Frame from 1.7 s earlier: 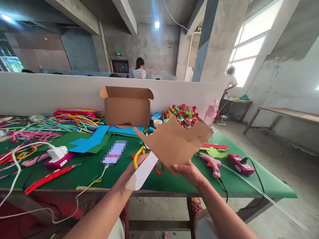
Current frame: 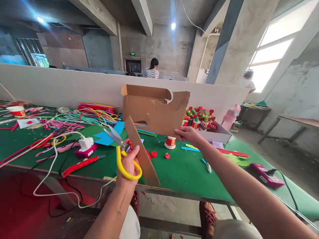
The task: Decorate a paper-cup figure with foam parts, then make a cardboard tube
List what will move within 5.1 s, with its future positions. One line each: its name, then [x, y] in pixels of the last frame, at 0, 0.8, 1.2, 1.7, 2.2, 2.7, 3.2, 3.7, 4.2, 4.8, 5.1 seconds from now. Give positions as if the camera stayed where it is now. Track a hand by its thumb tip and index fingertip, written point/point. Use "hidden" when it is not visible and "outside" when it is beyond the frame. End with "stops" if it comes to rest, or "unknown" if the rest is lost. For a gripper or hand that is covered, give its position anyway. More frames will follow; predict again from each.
jagged brown cardboard sheet: [162, 116] [145, 119] stops
brown and white cardboard strip: [143, 154] [171, 169] [180, 175] [173, 172] [185, 185] [185, 188] [216, 186] [204, 179] [202, 179] [204, 177] [208, 179]
scissors with yellow and red handles: [125, 151] [162, 160] [174, 166] [163, 164] [179, 175] [180, 176] [169, 178] [175, 185] [176, 185] [178, 184] [178, 187]
left hand: [141, 145]/[131, 141] [174, 159]/[167, 150] [184, 169]/[179, 157] [175, 165]/[169, 154] [189, 178]/[184, 166] [189, 178]/[185, 167] [174, 180]/[175, 172] [172, 186]/[171, 185] [174, 185]/[172, 183] [178, 187]/[177, 187] [176, 190]/[175, 188]
right hand: [172, 130]/[179, 136] [186, 154]/[178, 163] [183, 167]/[187, 173] [190, 175]/[190, 179] [213, 153]/[208, 155] [207, 155]/[199, 161] [204, 167]/[201, 167] [201, 177]/[197, 179] [200, 177]/[195, 179] [204, 174]/[199, 176] [205, 173]/[199, 175]

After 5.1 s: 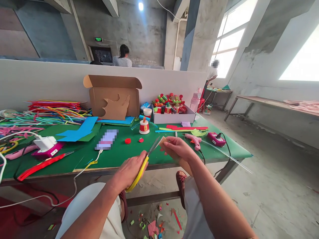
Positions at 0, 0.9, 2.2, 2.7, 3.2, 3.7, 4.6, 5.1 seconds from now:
brown and white cardboard strip: [167, 146] [167, 150] [156, 162] [145, 149] [141, 134] [141, 132] [143, 133] [145, 129]
left hand: [146, 162]/[146, 161] [147, 162]/[145, 162] [156, 143]/[162, 154] [144, 144]/[145, 148] [144, 139]/[149, 144] [146, 144]/[148, 144] [149, 145]/[151, 141] [149, 147]/[152, 143]
right hand: [163, 142]/[162, 146] [161, 145]/[159, 150] [164, 139]/[163, 139] [158, 143]/[158, 148] [154, 156]/[144, 152] [146, 160]/[143, 160] [145, 158]/[144, 159] [142, 159]/[145, 160]

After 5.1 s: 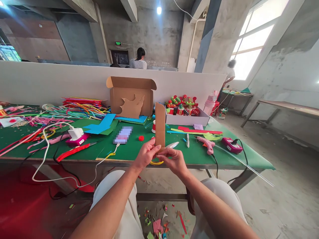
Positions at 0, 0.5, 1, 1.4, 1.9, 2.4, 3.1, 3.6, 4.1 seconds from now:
brown and white cardboard strip: [160, 128] [159, 132] [156, 129] [157, 130] [150, 133] [147, 134] [144, 134] [143, 137] [156, 156]
left hand: [164, 145]/[165, 143] [164, 144]/[162, 147] [162, 143]/[160, 145] [166, 148]/[161, 149] [165, 152]/[160, 152] [166, 151]/[161, 151] [161, 146]/[159, 147] [162, 150]/[159, 148] [160, 148]/[159, 151]
right hand: [156, 156]/[158, 158] [160, 154]/[158, 153] [161, 150]/[160, 151] [161, 149]/[162, 151] [160, 151]/[162, 154] [163, 151]/[164, 155] [160, 152]/[162, 152] [160, 150]/[161, 154] [161, 151]/[162, 155]

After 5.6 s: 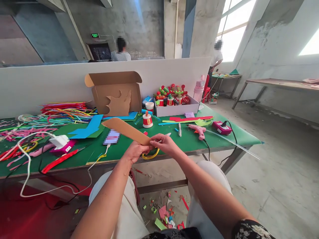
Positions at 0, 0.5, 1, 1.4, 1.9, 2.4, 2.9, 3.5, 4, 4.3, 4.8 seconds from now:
brown and white cardboard strip: [128, 131] [135, 130] [135, 132] [135, 132] [137, 134] [137, 134] [138, 132] [138, 132] [141, 135] stops
right hand: [151, 141]/[150, 139] [150, 143]/[151, 147] [154, 143]/[155, 148] [156, 143]/[156, 148] [156, 143]/[154, 146] [156, 142]/[156, 146] [155, 142]/[154, 146] stops

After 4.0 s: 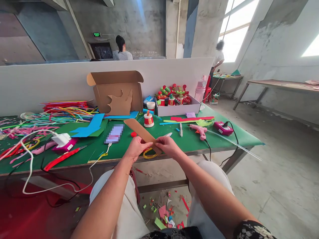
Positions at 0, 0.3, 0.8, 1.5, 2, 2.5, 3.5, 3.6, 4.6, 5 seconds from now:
brown and white cardboard strip: [143, 134] [142, 134] [142, 133] [144, 133] [144, 134] [143, 134] [144, 134] [144, 134] [144, 134] [157, 145]

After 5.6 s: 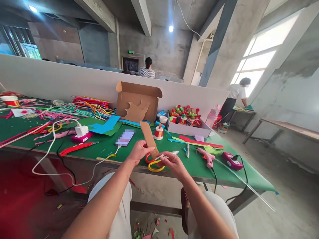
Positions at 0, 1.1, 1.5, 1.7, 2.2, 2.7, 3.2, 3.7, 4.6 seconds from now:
brown and white cardboard strip: [150, 139] [166, 137] [166, 139] [164, 139] [159, 143] [169, 141] [171, 140] [163, 143] [159, 139]
left hand: [156, 148]/[156, 147] [161, 151]/[165, 147] [161, 153]/[164, 150] [160, 152]/[164, 150] [162, 152]/[163, 153] [163, 153]/[164, 143] [165, 154]/[167, 148] [166, 155]/[162, 154] [162, 147]/[159, 147]
right hand: [160, 159]/[157, 157] [169, 147]/[168, 151] [168, 149]/[167, 150] [167, 150]/[167, 149] [167, 153]/[167, 154] [166, 152]/[168, 150] [168, 151]/[169, 149] [164, 153]/[167, 154] [171, 145]/[168, 144]

